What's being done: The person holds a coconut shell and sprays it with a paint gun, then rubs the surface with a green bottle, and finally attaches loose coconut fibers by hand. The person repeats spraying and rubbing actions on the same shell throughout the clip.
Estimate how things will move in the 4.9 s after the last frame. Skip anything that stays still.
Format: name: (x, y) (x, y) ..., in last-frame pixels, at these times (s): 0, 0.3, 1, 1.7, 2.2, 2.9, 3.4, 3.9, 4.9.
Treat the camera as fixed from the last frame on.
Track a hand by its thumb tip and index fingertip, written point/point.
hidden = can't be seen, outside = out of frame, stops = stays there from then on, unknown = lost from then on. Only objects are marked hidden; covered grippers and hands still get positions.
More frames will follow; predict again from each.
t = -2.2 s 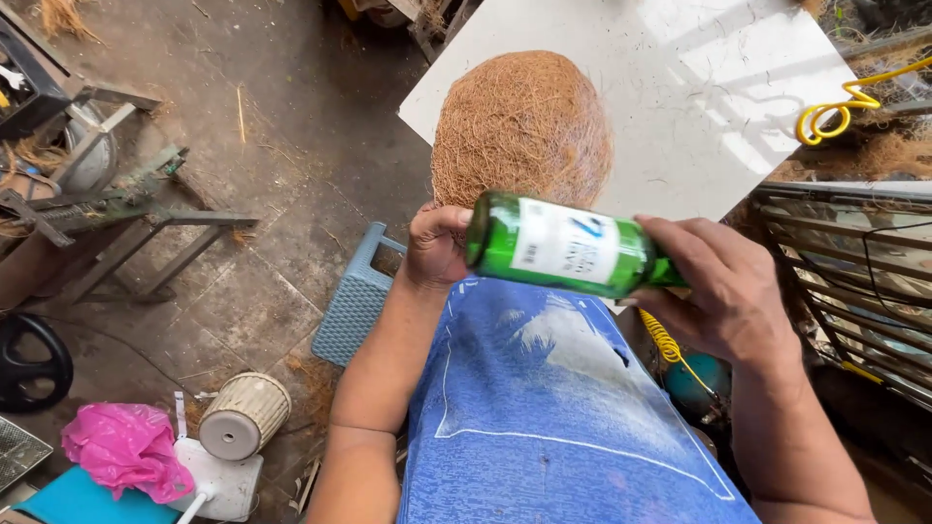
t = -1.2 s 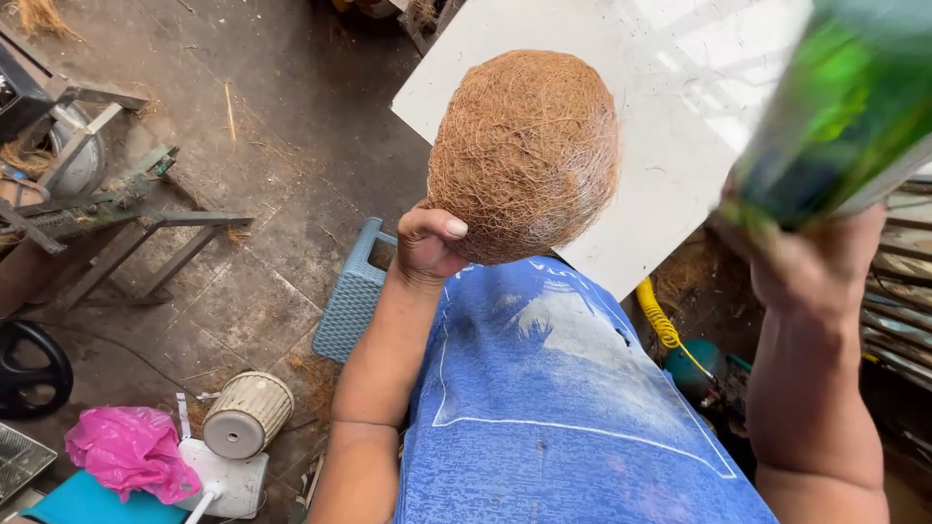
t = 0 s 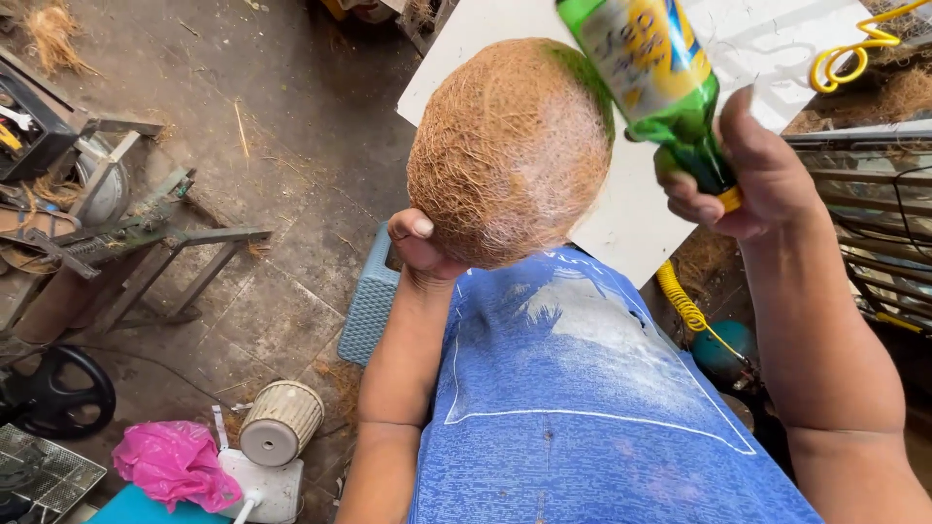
brown fiber-covered coconut shell: (510, 151) (492, 114) (478, 116) (509, 79) (523, 113) (529, 110) (532, 124) (544, 154) (533, 127)
green glass bottle: (655, 76) (706, 83) (596, 118) (526, 228) (677, 85) (605, 150) (702, 132) (664, 85) (610, 137)
left hand: (428, 223)/(470, 170) (422, 189)/(454, 129) (417, 207)/(439, 146) (426, 172)/(461, 106) (423, 182)/(461, 114) (453, 189)/(491, 128) (470, 193)/(504, 143) (466, 184)/(500, 143) (492, 145)/(525, 115)
right hand: (743, 93)/(640, 137) (668, 197)/(683, 161) (675, 163)/(629, 182) (566, 250)/(580, 202) (731, 126)/(647, 165) (687, 207)/(661, 167) (704, 219)/(706, 176) (753, 119)/(671, 146) (627, 211)/(669, 163)

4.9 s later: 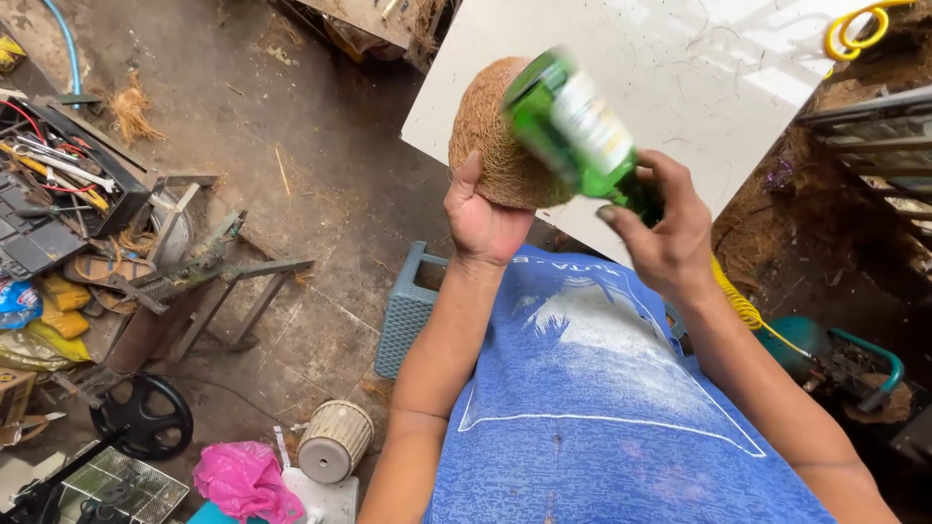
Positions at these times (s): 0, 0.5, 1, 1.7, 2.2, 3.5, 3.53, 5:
brown fiber-covered coconut shell: (510, 134) (508, 115) (499, 100) (497, 118) (523, 148) (472, 119) (471, 117) (507, 95)
green glass bottle: (580, 134) (636, 75) (542, 190) (558, 180) (649, 46) (589, 100) (588, 98) (721, 144)
left hand: (473, 156)/(501, 124) (454, 163)/(476, 119) (446, 195)/(471, 153) (429, 202)/(481, 114) (405, 166)/(453, 118) (476, 168)/(471, 122) (476, 168)/(471, 122) (506, 155)/(493, 111)
right hand: (608, 204)/(642, 152) (685, 131)/(624, 156) (596, 223)/(587, 176) (607, 225)/(595, 165) (686, 99)/(642, 107) (622, 186)/(650, 119) (616, 191)/(649, 125) (748, 141)/(780, 130)

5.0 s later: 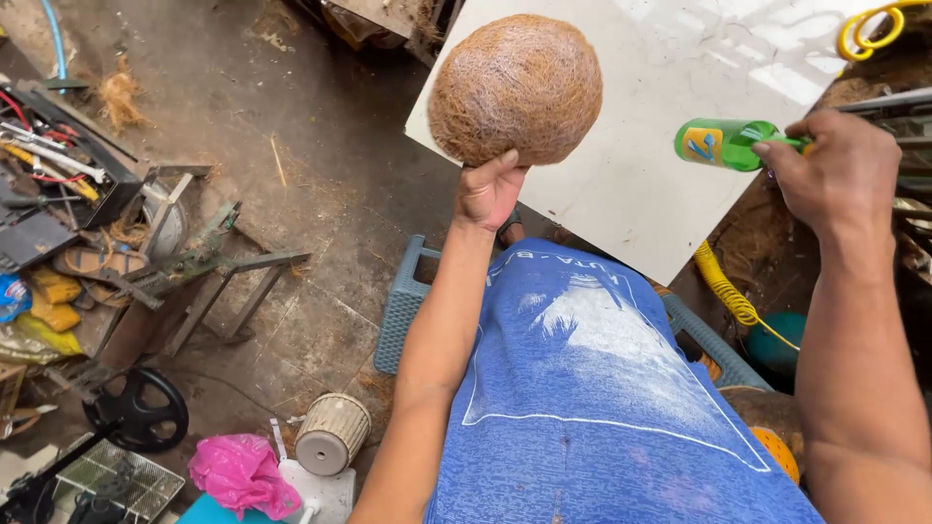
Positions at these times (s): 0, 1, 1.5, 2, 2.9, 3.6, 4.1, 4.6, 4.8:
brown fiber-covered coconut shell: (515, 90) (539, 130) (539, 130) (551, 134) (533, 107) stops
green glass bottle: (731, 144) (714, 130) (708, 130) (708, 130) (708, 130) (708, 130) (708, 130) (708, 130) hidden
tuft of loose coconut fibers: hidden hidden hidden hidden hidden (578, 442) (555, 424) (611, 416) (601, 381)
left hand: (514, 153)/(502, 107) (606, 207)/(608, 194) (536, 210)/(488, 179) (568, 187)/(503, 144) (513, 195)/(484, 145) (625, 385)/(631, 370) (577, 437)/(585, 433) (621, 418)/(630, 406) (617, 383)/(617, 381)
right hand: (759, 142)/(792, 131) (742, 132)/(747, 110) (733, 136)/(756, 80) (696, 251)/(706, 225) (635, 332)/(643, 316) (539, 435)/(540, 432) (550, 417)/(539, 426) (597, 414)/(607, 413) (592, 385)/(611, 379)

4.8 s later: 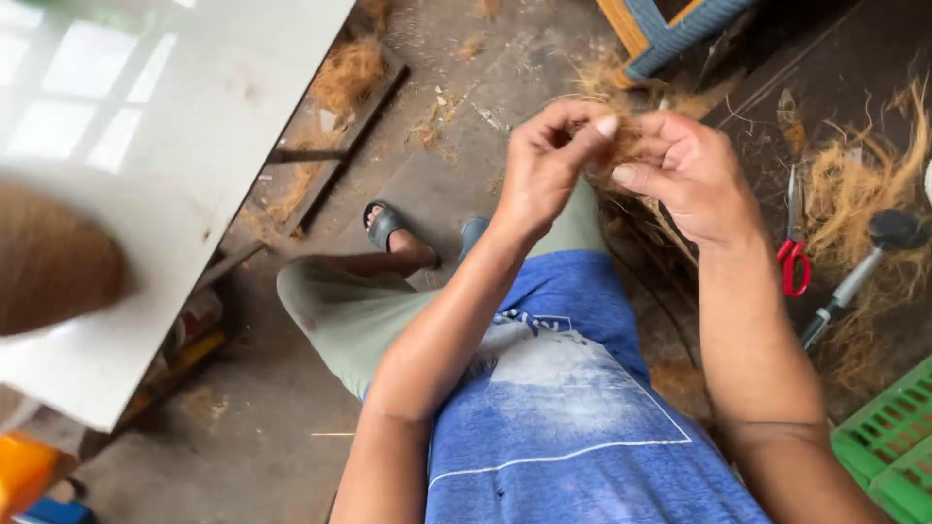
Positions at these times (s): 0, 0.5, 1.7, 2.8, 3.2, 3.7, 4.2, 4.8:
tuft of loose coconut fibers: (623, 143) (423, 172) (239, 288) (175, 315) (210, 288) (232, 302) (229, 206) (3, 237)
left hand: (612, 124)/(609, 122) (360, 259)/(339, 228) (173, 371)/(127, 368) (126, 377)/(73, 380) (180, 365)/(170, 351) (145, 373)/(142, 367) (21, 402)/(16, 398) outside
right hand: (613, 177)/(613, 128) (410, 237)/(410, 206) (222, 326)/(225, 305) (157, 376)/(86, 353) (157, 343)/(143, 328) (206, 344)/(208, 330) (167, 285)/(166, 289) outside

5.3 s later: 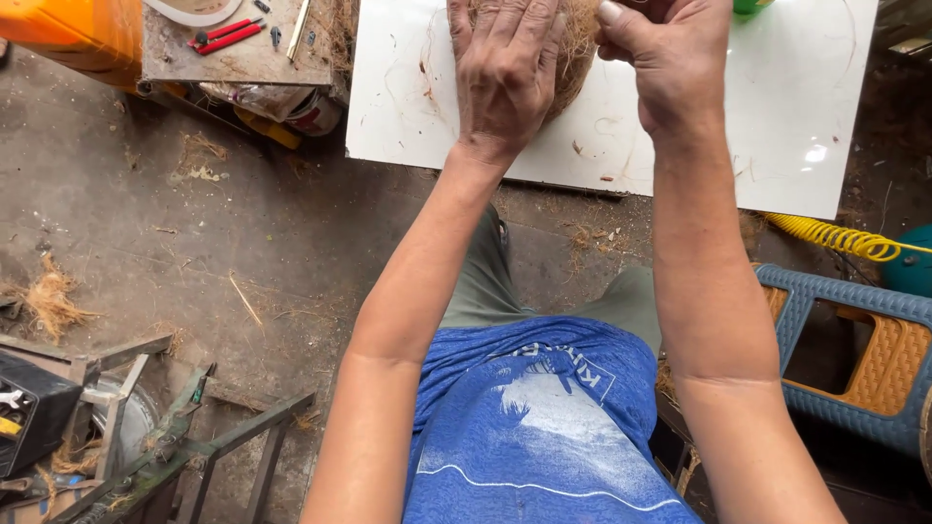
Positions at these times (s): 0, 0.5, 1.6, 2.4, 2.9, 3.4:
brown fiber-covered coconut shell: (539, 44) (539, 44) (539, 44) outside outside outside
left hand: (559, 20)/outside (565, 17)/outside (565, 100)/(540, 27) outside outside unknown
right hand: (597, 4)/(615, 1) outside (564, 51)/outside outside outside unknown

